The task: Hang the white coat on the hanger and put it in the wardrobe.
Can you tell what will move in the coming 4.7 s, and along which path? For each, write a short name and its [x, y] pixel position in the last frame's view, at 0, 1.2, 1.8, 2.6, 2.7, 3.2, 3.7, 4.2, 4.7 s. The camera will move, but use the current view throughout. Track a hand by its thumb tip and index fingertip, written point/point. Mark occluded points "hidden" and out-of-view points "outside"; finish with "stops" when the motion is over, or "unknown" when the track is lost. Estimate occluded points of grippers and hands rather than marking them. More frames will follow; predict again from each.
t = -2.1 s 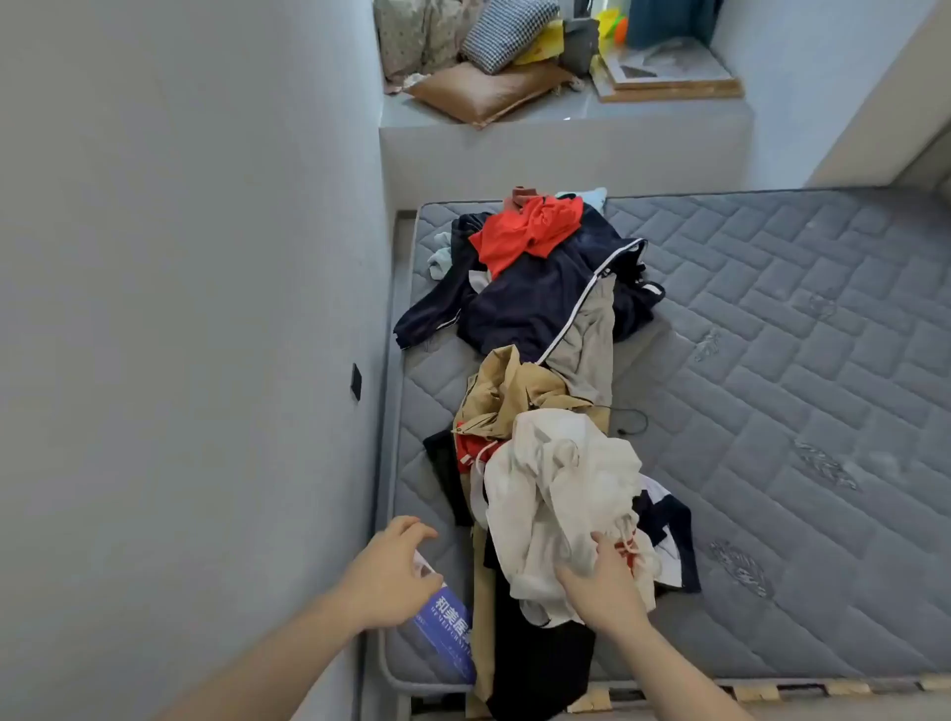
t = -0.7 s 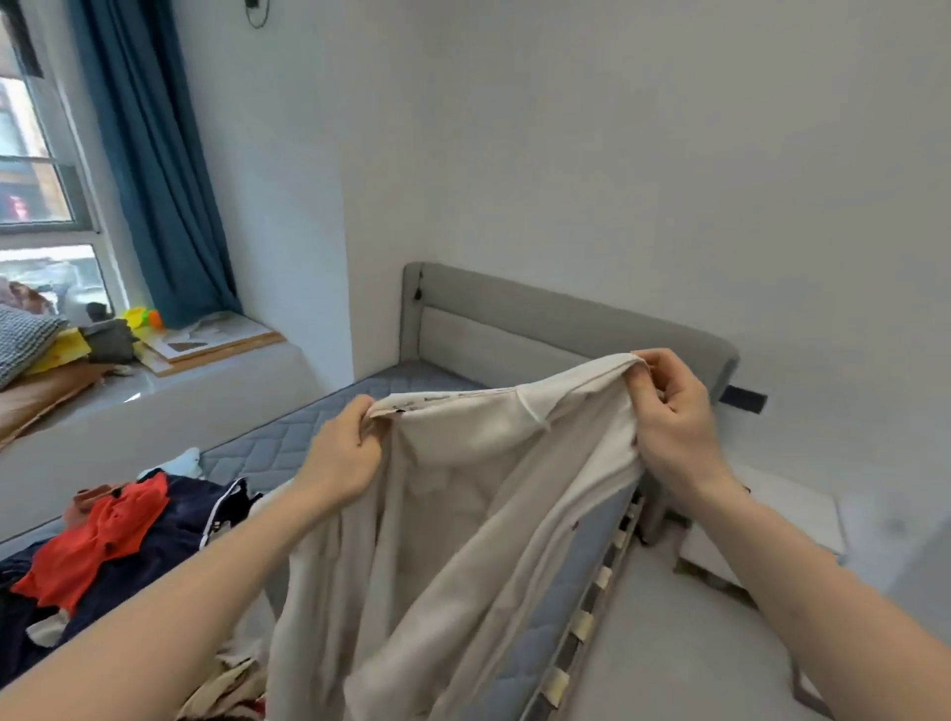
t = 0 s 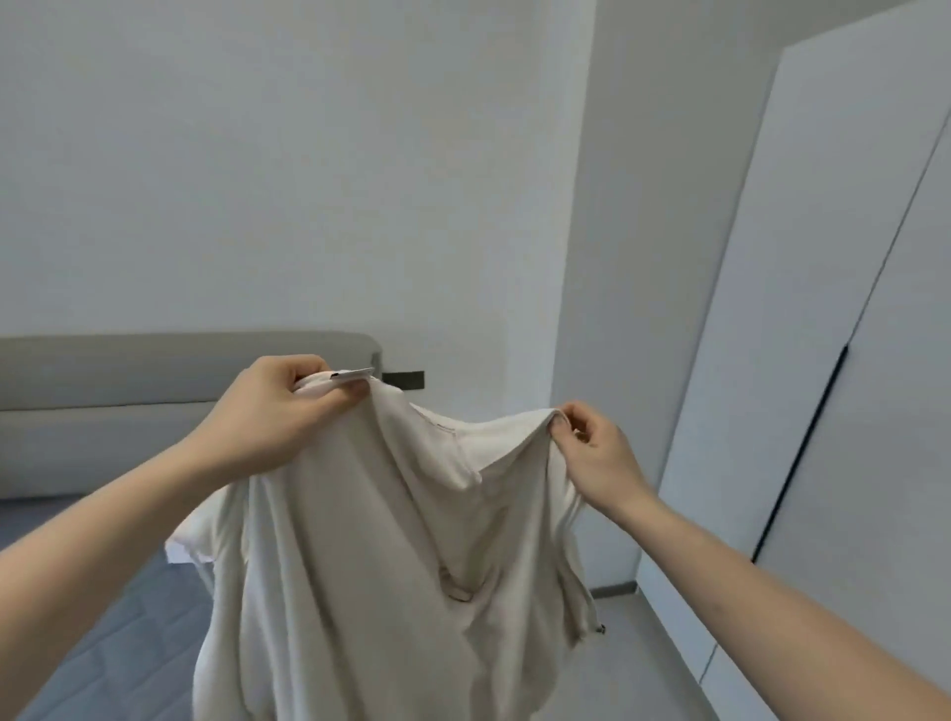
white hooded coat with red stripes: [394, 557] [644, 371] [671, 363] [655, 392] [655, 403] [683, 478] [665, 481] [613, 419] [615, 365]
white wardrobe door with black handle: [877, 491] [877, 491] [932, 338] [884, 405] [897, 423] outside outside stops
left hand: [367, 376]/[326, 406] [683, 333]/[664, 336] [720, 344]/[704, 342] [728, 378]/[711, 374] [732, 388]/[712, 384] [764, 441]/[738, 436] [732, 454]/[707, 444] [652, 378]/[639, 375] [642, 348]/[632, 346]
right hand: [557, 416]/[551, 436] [780, 400]/[814, 391] [799, 374]/[816, 375] [759, 403]/[764, 425] [757, 415]/[763, 440] [860, 533]/[863, 547] [755, 540]/[774, 526] [736, 428]/[779, 420] [785, 378]/[829, 377]

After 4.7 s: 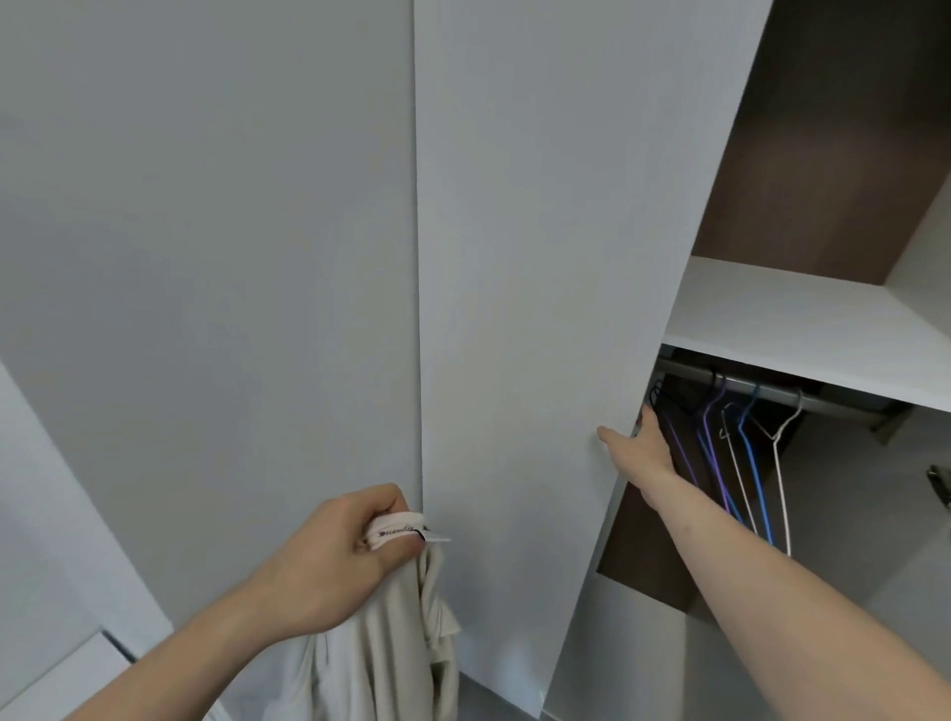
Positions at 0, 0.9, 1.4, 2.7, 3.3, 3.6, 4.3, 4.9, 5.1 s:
white hooded coat with red stripes: [383, 639] outside outside [676, 504] [647, 484] [632, 494] [634, 518] [572, 587] [514, 645]
white hanger: [765, 476] [765, 476] [765, 476] [765, 476] [739, 473] [708, 451] [800, 499] [750, 597] [683, 621]
plain white wardrobe door: [542, 327] [433, 383] [346, 362] [342, 350] stops
left hand: [419, 535]/[396, 545] [326, 683]/[287, 713] [303, 640]/[258, 658] [672, 448]/[657, 443] [677, 445]/[665, 438] [659, 446]/[641, 441] [646, 456]/[636, 457] [576, 499]/[597, 505] [559, 532]/[580, 543]
right hand: [600, 427]/[635, 402] [430, 532]/[451, 537] [302, 508]/[302, 509] [777, 487]/[782, 486] [732, 461]/[722, 465] [713, 459]/[709, 472] [816, 492]/[801, 491] [695, 598]/[750, 599] [618, 627]/[690, 628]

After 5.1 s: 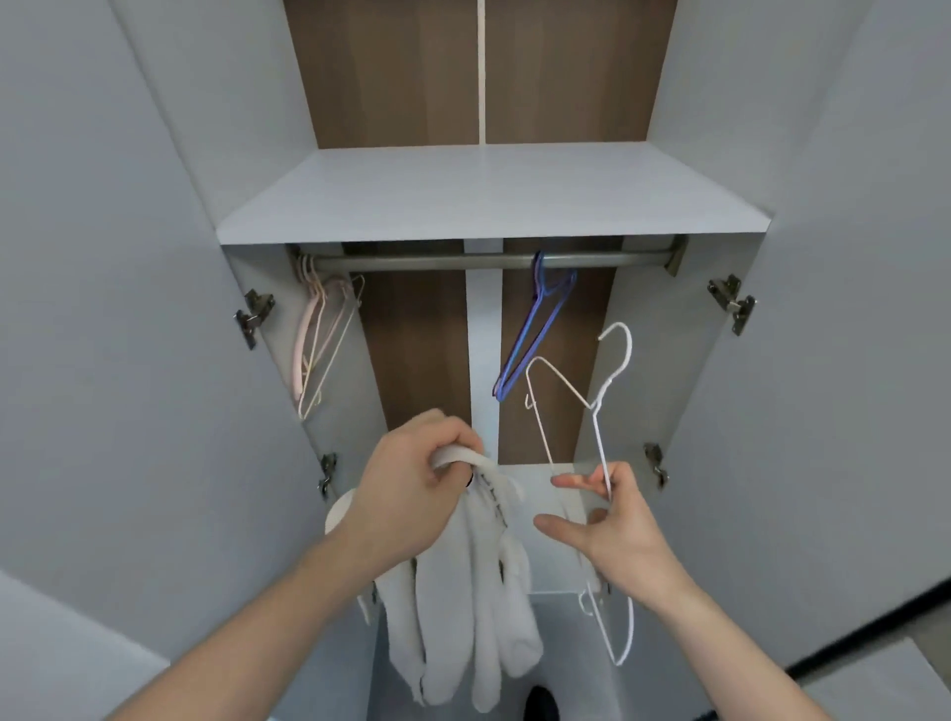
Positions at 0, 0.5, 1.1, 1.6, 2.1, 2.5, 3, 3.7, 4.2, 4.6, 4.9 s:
white hooded coat with red stripes: [453, 587] [450, 698] [530, 712] [487, 686] [297, 701] [327, 647] [322, 660] outside [316, 701] [324, 648] [349, 593]
white hanger: [585, 483] [567, 548] [649, 578] [714, 555] [601, 720] outside outside outside outside [591, 623] hidden
left hand: [459, 459]/[482, 462] [404, 555]/[399, 524] outside [361, 484]/[362, 494] [347, 375]/[347, 396] [336, 384]/[333, 404] [318, 334]/[301, 361] [353, 700]/[295, 678] [363, 443]/[293, 447] [384, 312]/[319, 339] [377, 259]/[292, 304]
right hand: [538, 516]/[592, 485] [538, 540]/[598, 542] [622, 562]/[681, 544] [665, 524]/[723, 512] [721, 634]/[688, 659] [688, 659]/[665, 711] [633, 643]/[612, 704] [580, 585]/[664, 689] [609, 593]/[615, 629] [559, 639]/[554, 628] [453, 626]/[447, 637]

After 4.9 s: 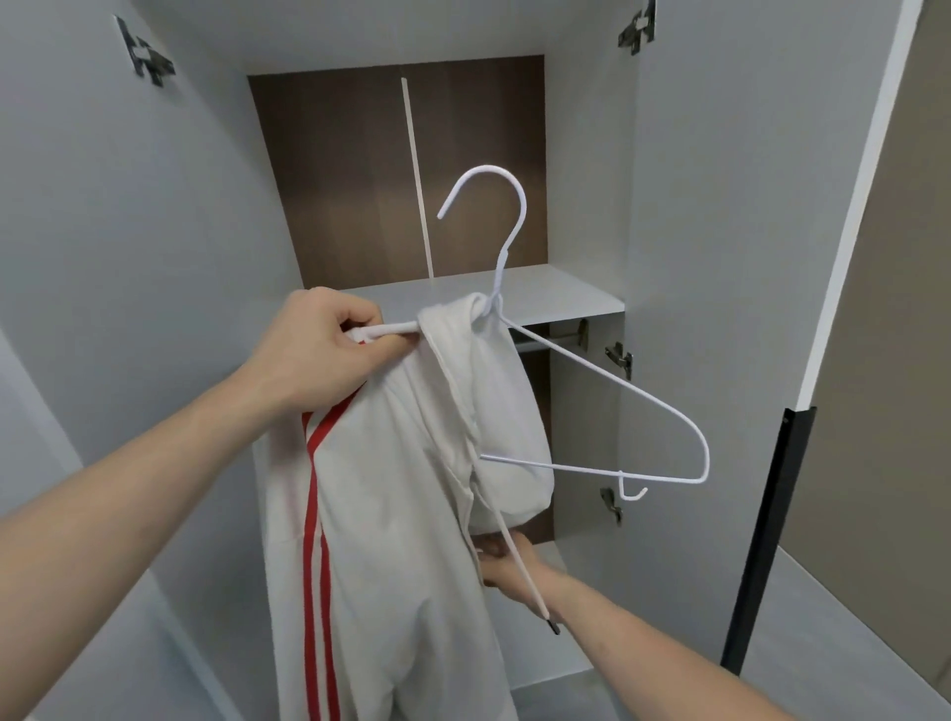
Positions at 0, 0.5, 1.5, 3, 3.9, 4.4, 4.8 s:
white hooded coat with red stripes: [398, 513] [383, 513] [465, 483] [406, 482] [497, 509] [584, 503] [602, 472]
white hanger: [505, 389] [487, 387] [446, 399] [419, 296] [491, 381] [588, 389] [594, 371]
left hand: [411, 329]/[371, 356] [392, 328]/[351, 360] [363, 377]/[308, 400] [324, 340]/[320, 361] [441, 430]/[429, 435] [460, 373]/[465, 357] [468, 308]/[464, 290]
right hand: [458, 573]/[455, 567] [427, 574]/[426, 541] [578, 216]/[590, 239] [441, 433]/[463, 448] [587, 459]/[624, 476] [662, 486]/[665, 512] [641, 462]/[646, 482]

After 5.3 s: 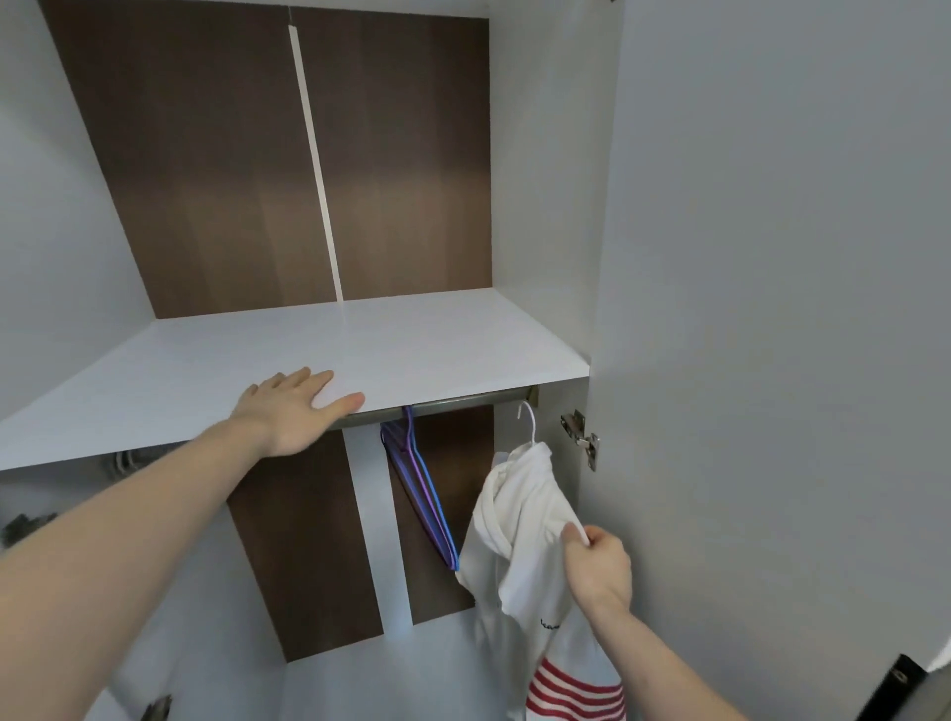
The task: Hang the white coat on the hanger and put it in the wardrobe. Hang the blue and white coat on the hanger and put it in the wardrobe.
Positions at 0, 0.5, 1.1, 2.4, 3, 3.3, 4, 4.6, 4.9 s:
white hooded coat with red stripes: [538, 580] [530, 554] [540, 573] [521, 562] [521, 562] [521, 562] [521, 562] hidden hidden
white hanger: [529, 439] [521, 424] [514, 411] [507, 406] [507, 406] [507, 406] hidden hidden hidden
blue hanger: [426, 488] [426, 488] [426, 488] [426, 488] [465, 493] [495, 558] hidden hidden hidden
left hand: [356, 392]/[329, 369] [356, 395]/[327, 367] [356, 394]/[328, 367] [355, 393]/[325, 366] [353, 394]/[335, 374] [391, 465]/[397, 460] outside unknown
right hand: [571, 531]/[568, 557] [546, 452]/[540, 467] [544, 474]/[543, 485] [433, 509]/[426, 509] [491, 556]/[479, 555] [543, 639]/[528, 650] unknown

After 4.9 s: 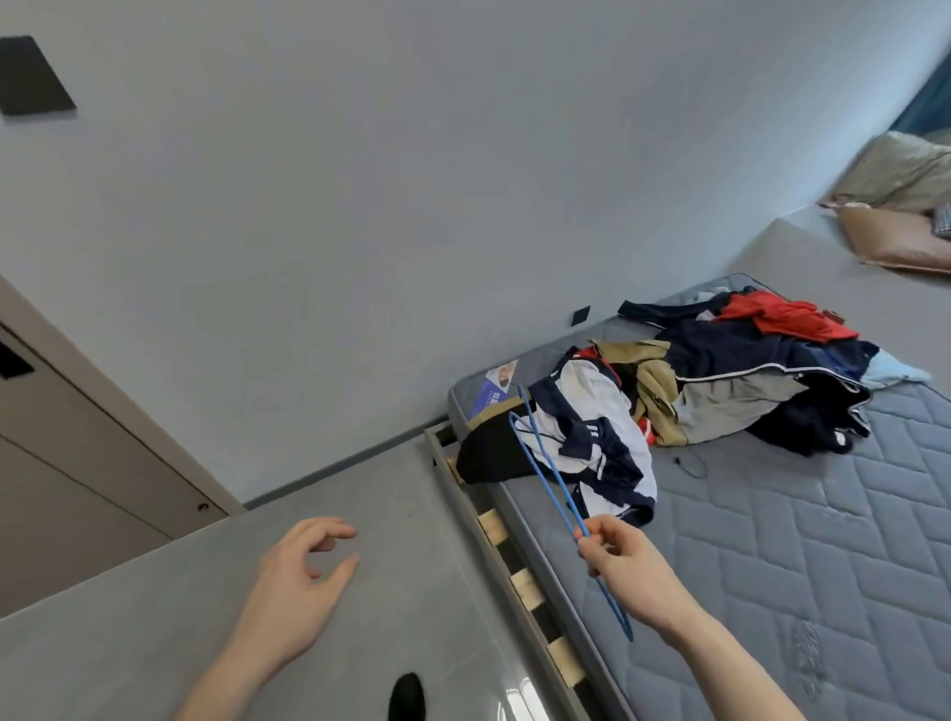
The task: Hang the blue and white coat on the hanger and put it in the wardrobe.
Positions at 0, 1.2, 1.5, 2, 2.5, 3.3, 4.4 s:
blue and white coat: [591, 439] [591, 439] [586, 437] [578, 367] [559, 281] [503, 269] [358, 167]
blue hanger: [562, 498] [617, 374] [612, 384] [634, 350] [597, 163] [483, 80] [433, 226]
left hand: [355, 564]/[359, 544] [546, 370]/[547, 370] [563, 383]/[546, 388] [570, 300]/[568, 293] [580, 187]/[575, 182] [433, 245]/[437, 239] [359, 39]/[367, 47]
right hand: [579, 540]/[574, 546] [614, 416]/[609, 407] [607, 425]/[602, 416] [606, 392]/[604, 382] [550, 244]/[578, 245] [507, 155]/[504, 149] [416, 281]/[436, 261]

